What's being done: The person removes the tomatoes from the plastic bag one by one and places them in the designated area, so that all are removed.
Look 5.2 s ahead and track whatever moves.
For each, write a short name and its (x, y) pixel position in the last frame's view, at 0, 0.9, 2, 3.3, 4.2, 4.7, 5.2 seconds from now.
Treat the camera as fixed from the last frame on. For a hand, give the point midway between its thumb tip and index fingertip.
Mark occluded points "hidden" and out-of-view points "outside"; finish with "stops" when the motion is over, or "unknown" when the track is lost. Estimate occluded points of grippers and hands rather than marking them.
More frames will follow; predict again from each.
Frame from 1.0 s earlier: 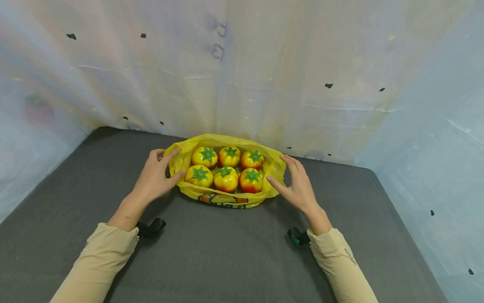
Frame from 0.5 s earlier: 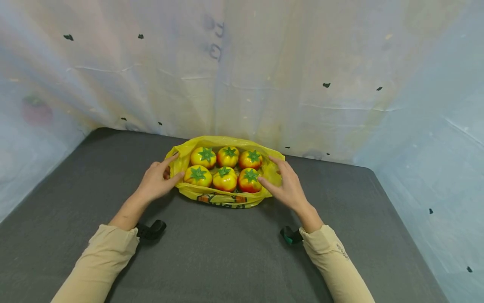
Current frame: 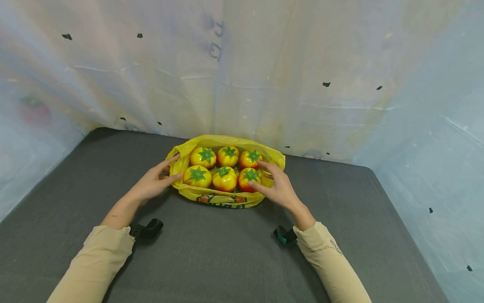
red and yellow tomato: (249, 179) (250, 180) (264, 167) (297, 158) (296, 163) stops
right hand: (250, 173) (247, 179) (263, 165) (298, 154) (296, 159) (298, 159) (300, 159)

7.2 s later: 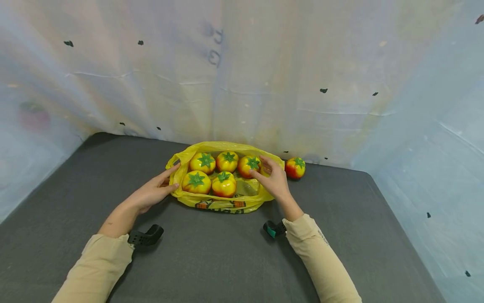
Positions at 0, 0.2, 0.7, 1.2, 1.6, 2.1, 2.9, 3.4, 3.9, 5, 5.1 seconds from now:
red and yellow tomato: (249, 167) (249, 167) (250, 166) (249, 166) (251, 166) (263, 166) (292, 161) (306, 162) (315, 160) (320, 171) (320, 172)
right hand: (252, 163) (249, 162) (248, 164) (246, 165) (248, 165) (261, 164) (290, 159) (305, 161) (313, 160) (320, 169) (320, 169)

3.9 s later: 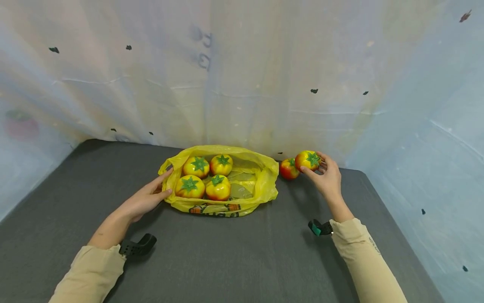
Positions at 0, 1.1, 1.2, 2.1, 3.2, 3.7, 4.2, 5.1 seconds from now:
red and yellow tomato: (308, 161) (314, 171) stops
right hand: (307, 160) (314, 169) (314, 169) (319, 168) (298, 158) (283, 159) (269, 162) (244, 171)

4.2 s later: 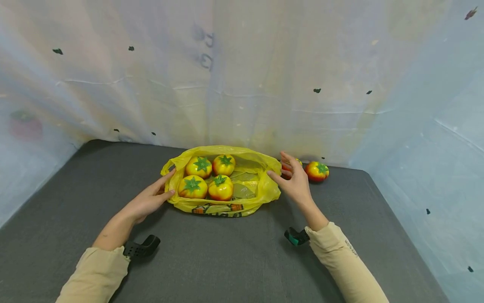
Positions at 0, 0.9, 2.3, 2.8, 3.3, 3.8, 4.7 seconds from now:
mostly yellow tomato: (220, 188) (220, 188) (220, 188) (222, 187) (236, 176) (252, 173) (286, 169)
right hand: (271, 162) (247, 171) (221, 187) (223, 185) (238, 176) (255, 173) (288, 169)

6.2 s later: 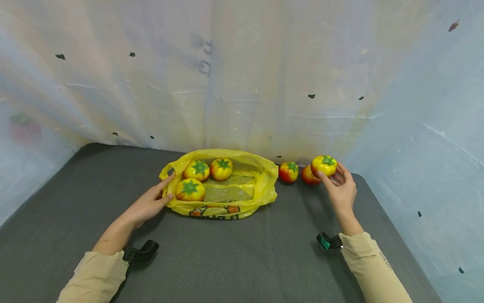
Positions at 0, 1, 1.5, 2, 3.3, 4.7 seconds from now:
mostly yellow tomato: (324, 167) (337, 171) (338, 175) (336, 179) hidden (335, 178)
right hand: (326, 166) (341, 170) (342, 175) (341, 180) (324, 168) (263, 165)

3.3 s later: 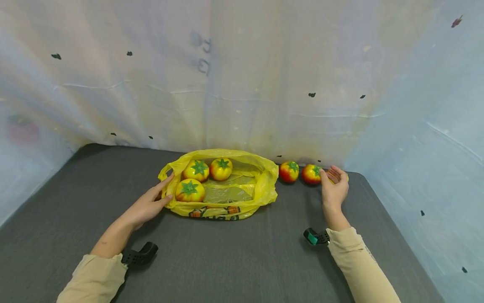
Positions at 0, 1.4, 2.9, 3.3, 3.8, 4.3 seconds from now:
right hand: (325, 167) (263, 165) (223, 166) (222, 167) (223, 168) (226, 170)

